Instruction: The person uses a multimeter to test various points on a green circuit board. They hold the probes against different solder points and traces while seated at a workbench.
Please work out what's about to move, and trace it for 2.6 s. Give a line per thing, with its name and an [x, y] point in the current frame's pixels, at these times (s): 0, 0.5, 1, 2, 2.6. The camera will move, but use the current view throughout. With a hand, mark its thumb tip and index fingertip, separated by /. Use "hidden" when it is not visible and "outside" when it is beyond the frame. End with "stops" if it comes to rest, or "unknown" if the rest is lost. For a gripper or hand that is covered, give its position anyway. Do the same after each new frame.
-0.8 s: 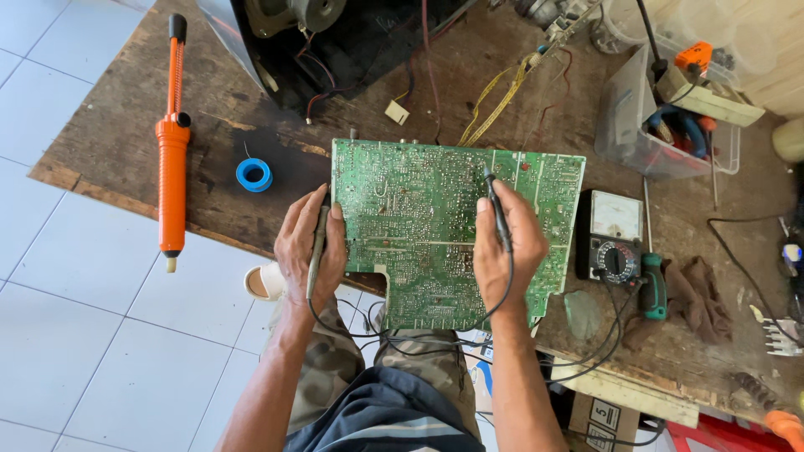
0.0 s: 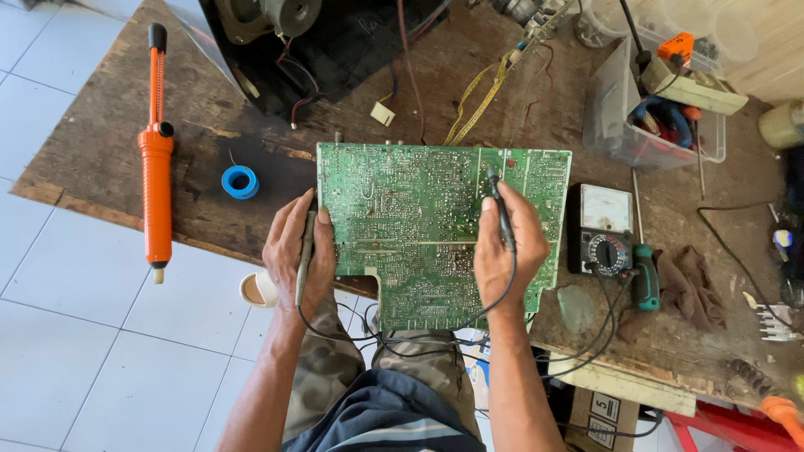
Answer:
grey multimeter probe: [305, 255] [305, 253] [306, 253] [393, 212] [409, 182]
black multimeter probe: [502, 216] [529, 219] [527, 224] [521, 227] [521, 227]
left hand: [322, 214]/[313, 194] [321, 214]/[313, 193] [321, 214]/[314, 194] [426, 184]/[429, 162] [450, 174]/[450, 160]
right hand: [495, 202]/[501, 184] [512, 209]/[518, 195] stops

